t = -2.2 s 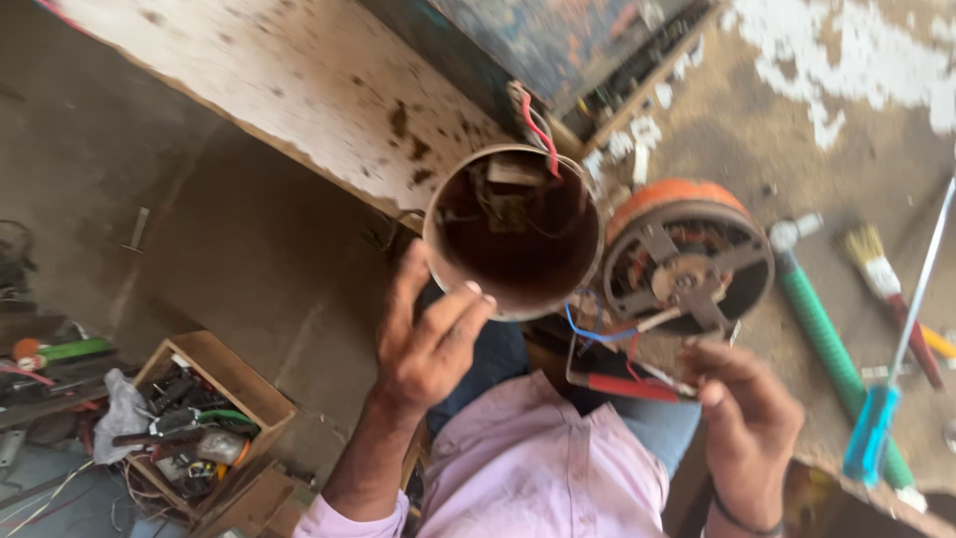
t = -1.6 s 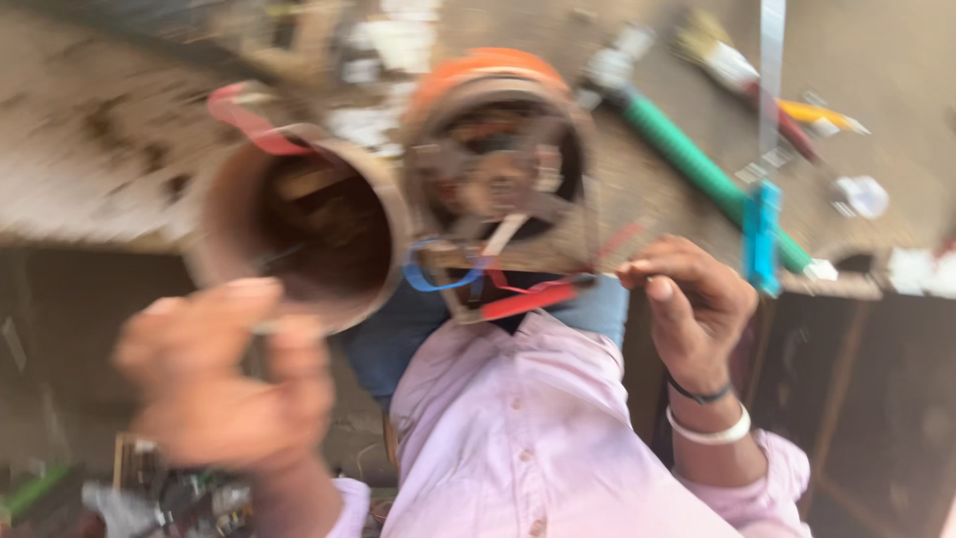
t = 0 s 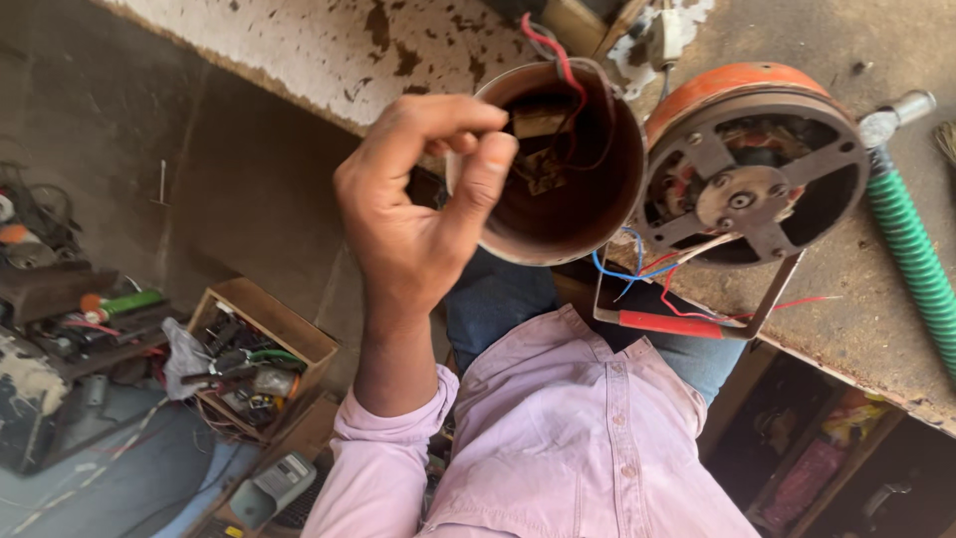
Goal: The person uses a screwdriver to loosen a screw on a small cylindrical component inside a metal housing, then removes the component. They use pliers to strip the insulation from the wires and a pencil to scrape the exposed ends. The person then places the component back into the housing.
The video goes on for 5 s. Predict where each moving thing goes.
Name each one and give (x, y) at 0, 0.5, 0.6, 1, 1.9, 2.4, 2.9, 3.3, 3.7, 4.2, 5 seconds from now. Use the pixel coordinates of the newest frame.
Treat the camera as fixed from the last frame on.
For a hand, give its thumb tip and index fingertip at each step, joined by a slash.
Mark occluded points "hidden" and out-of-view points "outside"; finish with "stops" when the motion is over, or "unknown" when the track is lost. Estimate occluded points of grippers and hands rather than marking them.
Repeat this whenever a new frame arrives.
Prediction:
long screwdriver with blue handle: hidden hidden hidden (591, 76) (604, 49) (631, 44) (646, 85) (625, 145) (613, 193) (628, 163) (610, 144)
left hand: (511, 136)/(492, 129) (531, 215)/(523, 144) (536, 193)/(528, 144) (534, 165)/(519, 135) (539, 160)/(541, 129) (555, 173)/(544, 141) (554, 181)/(546, 159) (559, 197)/(547, 165) (554, 211)/(546, 182) (558, 198)/(541, 179) (563, 191)/(519, 177)

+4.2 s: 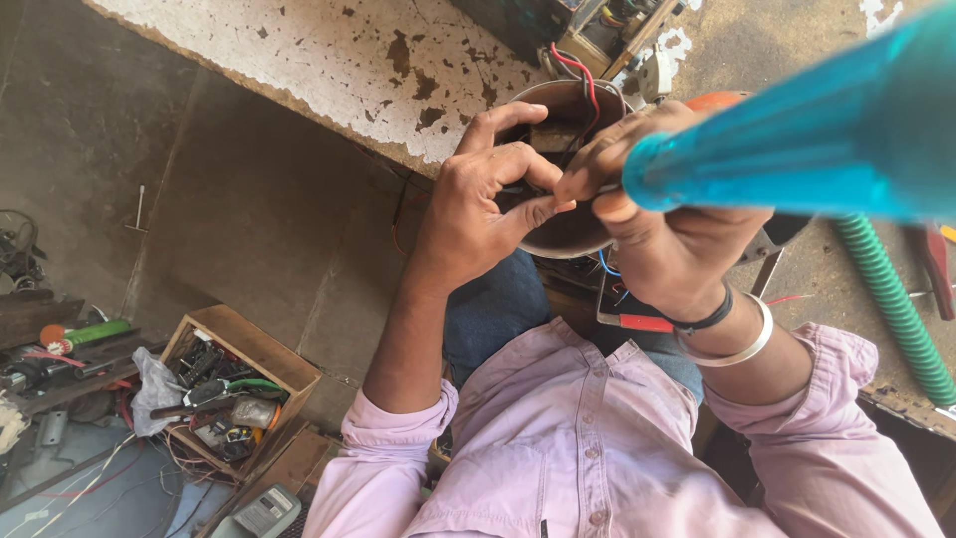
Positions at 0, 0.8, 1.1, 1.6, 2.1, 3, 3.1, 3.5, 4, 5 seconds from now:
long screwdriver with blue handle: (642, 173) (617, 153) (620, 146) (606, 155) (613, 137) (605, 128) (610, 144) (604, 148) (625, 163) (661, 130)
left hand: (573, 206)/(557, 188) (577, 199)/(536, 186) (577, 196)/(536, 180) (575, 196)/(538, 174) (575, 196)/(538, 174) (569, 195)/(540, 176) (573, 195)/(544, 176) (572, 190)/(546, 171) (573, 198)/(542, 181) (579, 196)/(574, 171)
right hand: (615, 205)/(613, 170) (604, 196)/(592, 144) (619, 163)/(597, 145) (601, 183)/(578, 168) (600, 180)/(581, 142) (620, 166)/(570, 145) (604, 188)/(573, 153) (602, 191)/(567, 162) (582, 203)/(614, 141) (609, 188)/(644, 125)

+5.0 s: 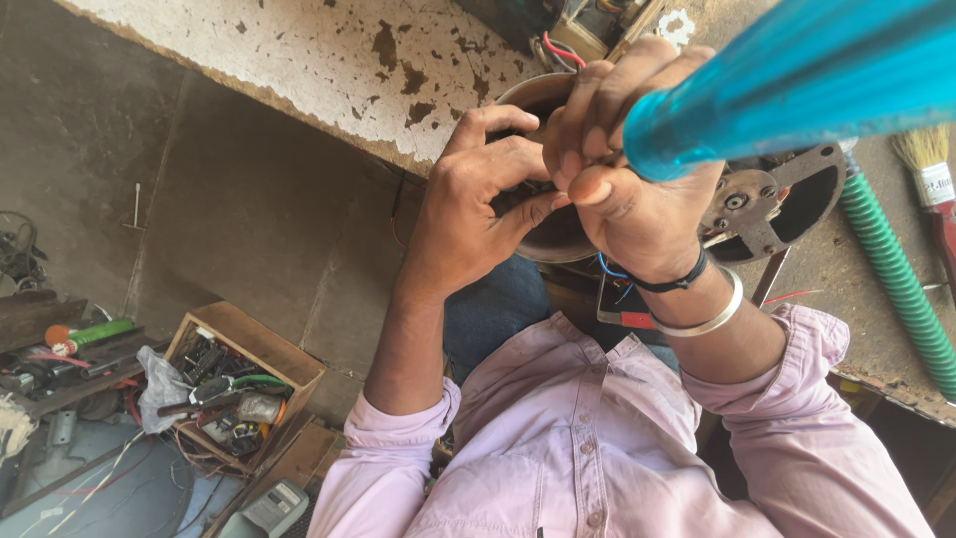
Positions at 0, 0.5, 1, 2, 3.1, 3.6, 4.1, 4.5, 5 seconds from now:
long screwdriver with blue handle: (648, 139) (657, 131) (655, 125) (671, 118) (645, 186) (651, 190) (652, 148) (650, 124) (645, 119)
left hand: (570, 201)/(564, 176) (575, 204)/(569, 175) (572, 199)/(570, 171) (567, 204)/(570, 174) (567, 199)/(569, 172) (511, 184)/(557, 99) (541, 178)/(557, 130) (539, 178)/(559, 133) (536, 180)/(555, 142)
right hand: (594, 200)/(632, 132) (603, 198)/(633, 139) (606, 191)/(621, 146) (647, 175)/(641, 118) (627, 226)/(620, 172) (631, 218)/(610, 181) (636, 192)/(601, 168) (642, 178)/(601, 159) (634, 171)/(598, 142)

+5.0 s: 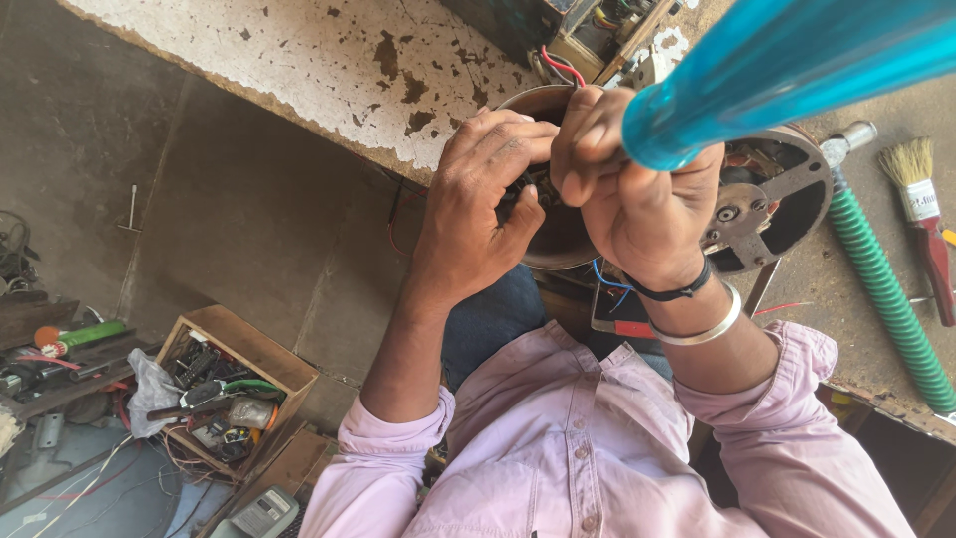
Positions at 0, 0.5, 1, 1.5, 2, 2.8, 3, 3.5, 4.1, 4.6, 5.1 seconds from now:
cylindrical metal housing: (556, 178) (555, 177) (555, 181) (560, 180) (567, 181) (581, 182) (578, 183) (577, 184) (571, 184) stops
long screwdriver with blue handle: (648, 130) (655, 132) (808, 107) (821, 89) (853, 78) (900, 89) (892, 104) (877, 113) (849, 116) stops
left hand: (538, 187)/(557, 149) (535, 188)/(559, 149) (529, 197)/(564, 153) (525, 199)/(567, 151) (526, 202)/(571, 155) (559, 210)/(543, 201) (559, 212)/(540, 208) (557, 211)/(539, 205) (552, 210)/(536, 206) stops
right hand: (637, 181)/(601, 151) (642, 185)/(615, 149) (786, 142)/(734, 114) (800, 124)/(758, 105) (856, 105)/(814, 77) (914, 116)/(851, 91) (928, 136)/(874, 93) (907, 155)/(871, 121) (852, 147)/(849, 108) (864, 154)/(859, 109) (873, 151)/(861, 102)

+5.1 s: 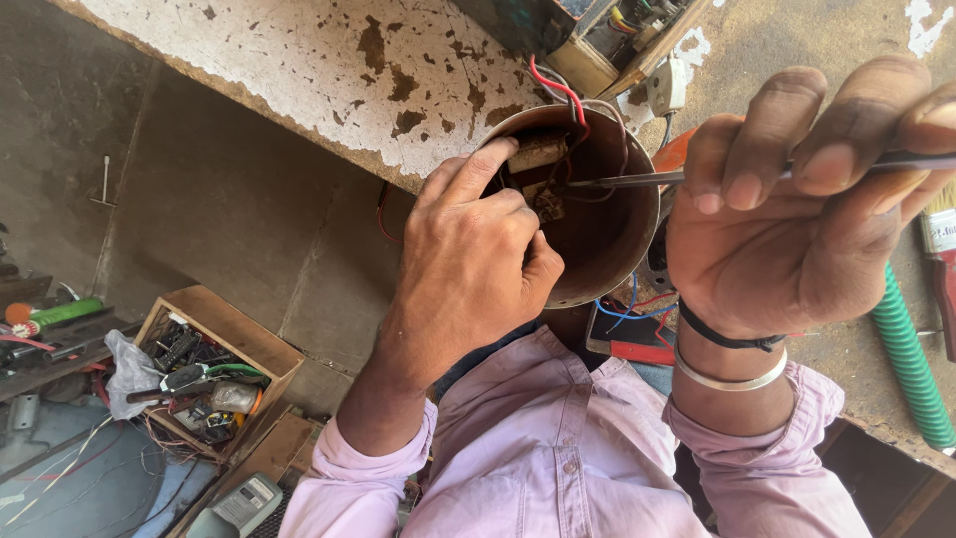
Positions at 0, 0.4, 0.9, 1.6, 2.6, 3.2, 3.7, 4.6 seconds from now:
cylindrical metal housing: (563, 205) (561, 207) (555, 205) (550, 199) (552, 202) stops
long screwdriver with blue handle: (889, 161) (871, 164) (697, 112) (742, 71) (781, 105) (702, 114) (678, 95) (667, 118)
left hand: (541, 234)/(524, 230) (539, 237)/(522, 230) (539, 231)/(520, 227) (539, 231)/(523, 225) (516, 255)/(501, 245) (514, 254)/(496, 248) (520, 247)/(501, 241) (525, 252)/(505, 244)
right hand: (909, 204)/(901, 150) (887, 203)/(874, 158) (681, 176)/(657, 121) (753, 123)/(680, 98) (783, 162)/(727, 119) (696, 173)/(639, 136) (670, 171)/(609, 155) (627, 206)/(616, 151)

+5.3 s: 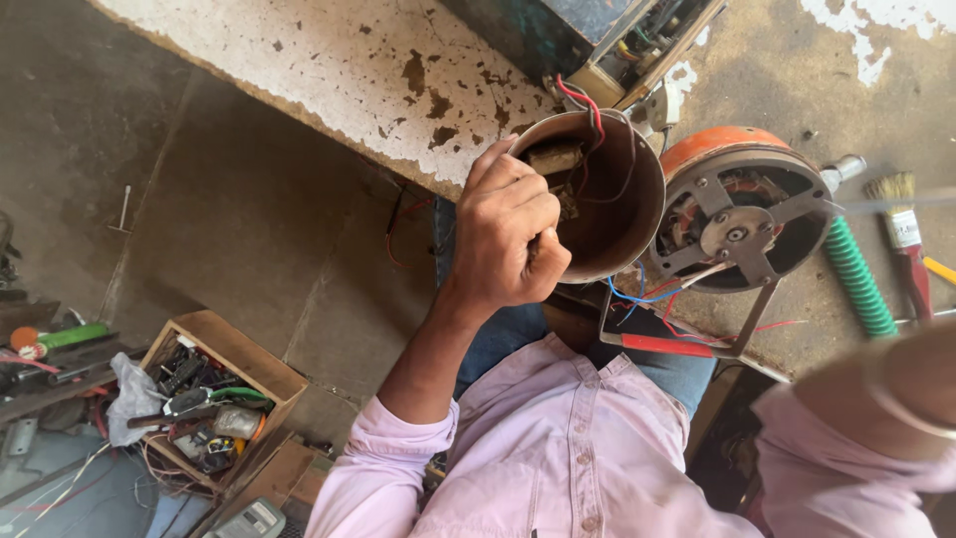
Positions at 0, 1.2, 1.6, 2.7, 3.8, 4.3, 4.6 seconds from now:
long screwdriver with blue handle: (911, 202) (894, 245) stops
bundle of red and grey wires: (581, 102) (581, 102) (581, 102) (607, 98) (547, 250) (617, 319) (654, 316)
left hand: (555, 233)/(541, 229) (555, 239)/(538, 235) (556, 239)/(542, 232) (560, 236)/(541, 229) (525, 290)/(536, 241) (620, 327)/(642, 281) (664, 328)/(649, 250)
right hand: (929, 199)/(921, 176) (614, 235)/(610, 189) (633, 224)/(625, 202) (605, 121)/(623, 106) (599, 284)/(611, 247) (645, 421)/(668, 352) (645, 403)/(653, 387)

